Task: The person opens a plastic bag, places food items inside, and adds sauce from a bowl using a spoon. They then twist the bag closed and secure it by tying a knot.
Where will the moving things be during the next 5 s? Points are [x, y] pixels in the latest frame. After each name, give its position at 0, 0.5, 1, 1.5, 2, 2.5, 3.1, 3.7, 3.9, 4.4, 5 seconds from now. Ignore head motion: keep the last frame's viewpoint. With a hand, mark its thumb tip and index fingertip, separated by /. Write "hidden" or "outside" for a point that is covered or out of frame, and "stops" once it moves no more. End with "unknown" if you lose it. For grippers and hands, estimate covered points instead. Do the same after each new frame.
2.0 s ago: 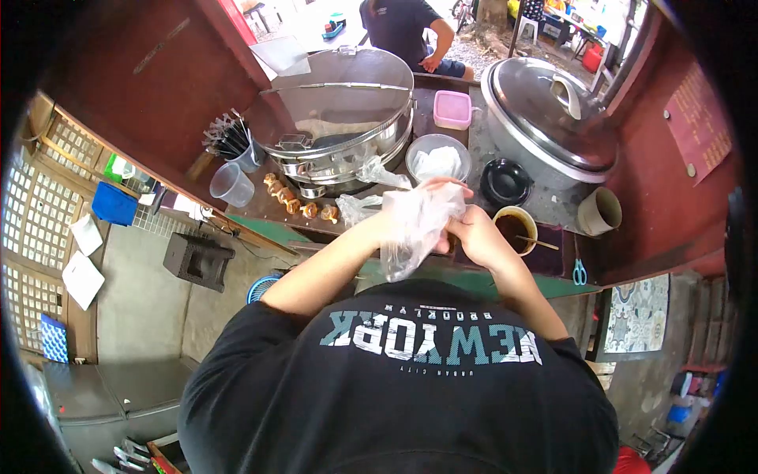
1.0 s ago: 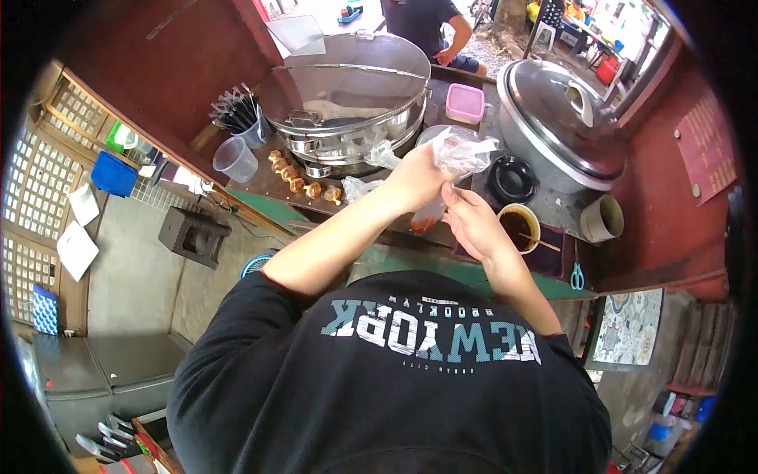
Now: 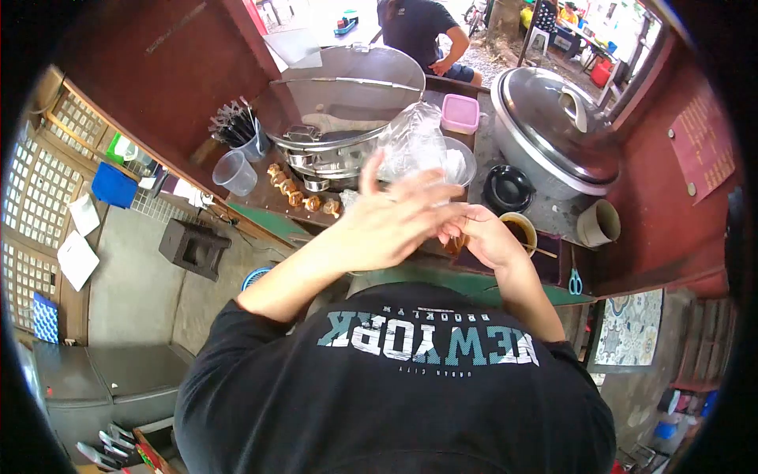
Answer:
clear plastic bag with chili sauce: [424, 166] [425, 224] [433, 185] [429, 202] [414, 212] [406, 216] [418, 204] [439, 218] [441, 208] [425, 218] [411, 230]
left hand: [428, 226]/[464, 204] [425, 231]/[427, 222] [430, 221]/[434, 215] [435, 238]/[432, 230] [417, 217]/[402, 226] [393, 212]/[360, 235] [411, 219]/[406, 209] [449, 226]/[459, 235] [437, 227]/[430, 231] [419, 215]/[415, 206] [414, 255]/[411, 231]
right hand: [452, 209]/[449, 230] [436, 225]/[439, 238] [445, 220]/[442, 224] [448, 218]/[446, 224] [438, 232]/[436, 234] [442, 224]/[440, 218] [446, 229]/[443, 225] [432, 199]/[429, 192] [440, 210]/[438, 204] [442, 240]/[429, 228] [444, 273]/[416, 239]

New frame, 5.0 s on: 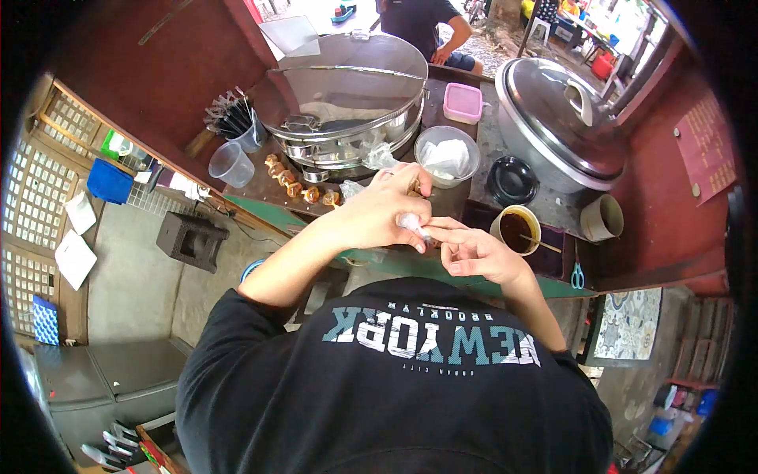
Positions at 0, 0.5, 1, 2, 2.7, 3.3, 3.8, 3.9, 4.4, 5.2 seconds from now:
clear plastic bag with chili sauce: [417, 226] [441, 229] [446, 221] [476, 211] [498, 202] [494, 224] [507, 233] [504, 228] [489, 249] [490, 267]
left hand: [420, 252]/[416, 227] [432, 238]/[427, 226] [428, 233]/[426, 223] [451, 229]/[453, 220] [454, 223]/[462, 211] [455, 225]/[459, 227] [458, 248]/[453, 247] [456, 245]/[451, 243] [449, 253]/[444, 245] [425, 273]/[419, 264]
right hand: [451, 272]/[422, 235] [447, 223]/[444, 200] [455, 220]/[452, 210] [491, 208]/[494, 196] [484, 206]/[474, 204] [465, 214]/[463, 210] [477, 220]/[478, 219] [477, 220]/[475, 218] [452, 243]/[448, 243] [444, 258]/[443, 260]

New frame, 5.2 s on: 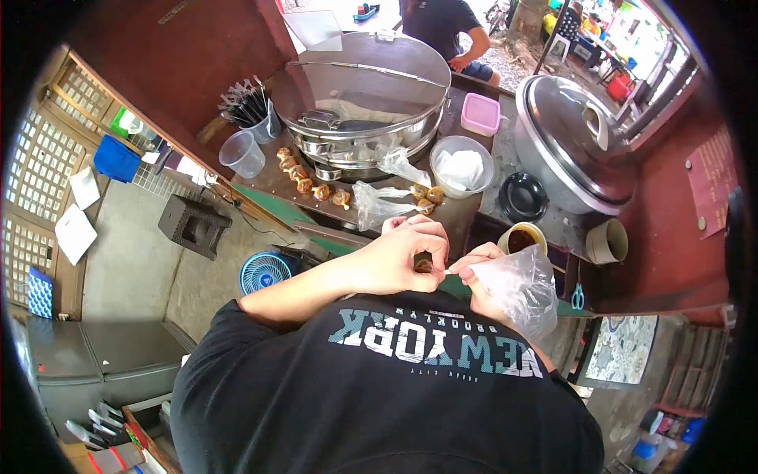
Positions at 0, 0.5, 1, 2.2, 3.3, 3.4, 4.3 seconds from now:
clear plastic bag with chili sauce: [500, 284] [510, 272] [508, 292] [495, 308] [499, 307] [499, 307] [415, 213]
left hand: [436, 285]/[430, 276] [450, 274]/[451, 269] [437, 297]/[427, 282] [444, 292]/[436, 282] [447, 293]/[439, 283] [446, 292]/[438, 282] [409, 236]/[414, 234]
right hand: [455, 272]/[454, 273] [462, 265]/[460, 261] [461, 287]/[460, 287] [450, 288]/[450, 272] [456, 289]/[455, 273] [457, 288]/[455, 273] [444, 218]/[442, 206]

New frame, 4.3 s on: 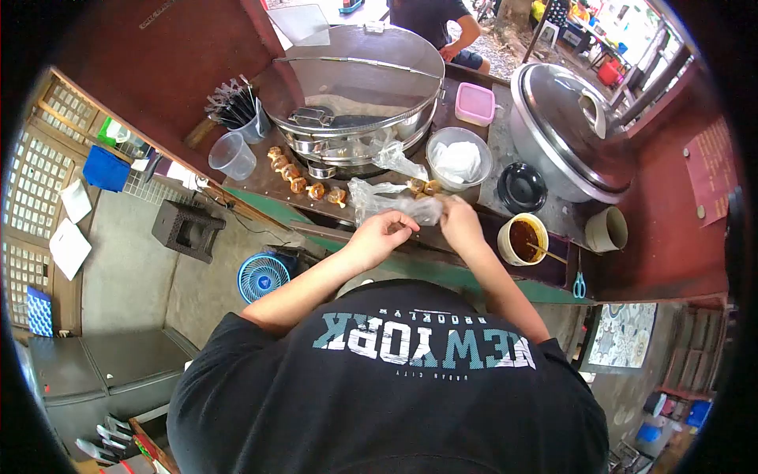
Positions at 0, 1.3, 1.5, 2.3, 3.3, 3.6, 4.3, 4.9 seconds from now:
clear plastic bag with chili sauce: [415, 210] [437, 172] stops
empty clear plastic bag: hidden hidden hidden [466, 195] [459, 250] [455, 233] [469, 230] [457, 215]
left hand: [410, 234]/[414, 231] [449, 166]/[443, 163] [451, 165]/[444, 160] [464, 205]/[446, 204] [461, 225]/[456, 201] [441, 217]/[441, 221] [432, 199]/[444, 215] [433, 224]/[447, 209]
right hand: [443, 213]/[441, 200] [486, 262]/[484, 253] [487, 258]/[484, 251] [479, 246]/[466, 241] [467, 229]/[461, 230] [476, 216]/[488, 216] [452, 237]/[452, 238] [471, 235]/[467, 235]

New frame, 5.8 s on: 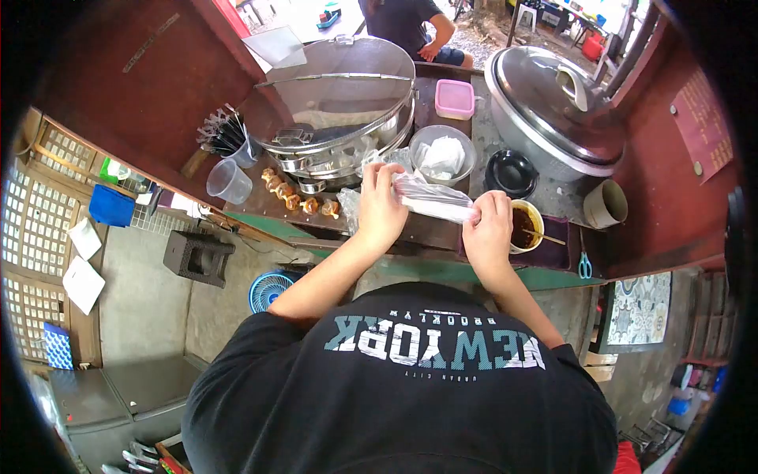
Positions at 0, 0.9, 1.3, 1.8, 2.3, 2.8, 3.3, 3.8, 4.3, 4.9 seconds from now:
empty clear plastic bag: [434, 199] [435, 203] [430, 205] [440, 219] [432, 253] [444, 240] [441, 230] [438, 228] [430, 209] [447, 227]
left hand: [394, 193]/[400, 172] [410, 193]/[405, 178] [393, 192]/[396, 179] [429, 232]/[431, 212] [444, 234]/[459, 216] [445, 213]/[450, 205] [448, 219]/[452, 205] [440, 209]/[450, 202] [422, 186]/[439, 183] [458, 224]/[466, 210]
right hand: [476, 210]/[480, 201] [476, 220]/[479, 216] [466, 216]/[474, 210] [468, 217]/[470, 206] [456, 239]/[451, 230] [460, 230]/[464, 213] [440, 242]/[444, 200] [457, 218]/[453, 193] [435, 259]/[437, 236] [464, 236]/[463, 227]

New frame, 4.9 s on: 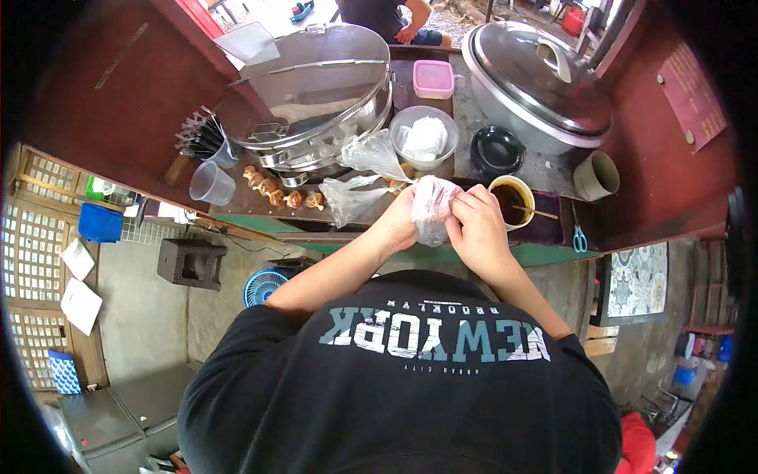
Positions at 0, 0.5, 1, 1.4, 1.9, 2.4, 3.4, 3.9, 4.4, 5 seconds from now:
empty clear plastic bag: [432, 209] [447, 210] [460, 218] [450, 208] [458, 213] [461, 217] stops
gold metal spoon: [535, 212] [535, 212] [535, 212] [535, 212] [525, 204] [524, 204] [513, 214] [517, 218] stops
left hand: [444, 205]/[451, 190] [451, 192]/[465, 186] [465, 207]/[480, 200] [451, 184]/[463, 183] [455, 191]/[470, 189] [461, 195]/[474, 193] stops
right hand: [451, 217]/[449, 207] [473, 220]/[468, 208] [477, 221]/[474, 210] [562, 219]/[585, 221] [540, 211]/[537, 208] [533, 217]/[532, 214] [531, 221]/[524, 221] [550, 226]/[537, 225] [554, 228]/[543, 226] [556, 229]/[545, 225]

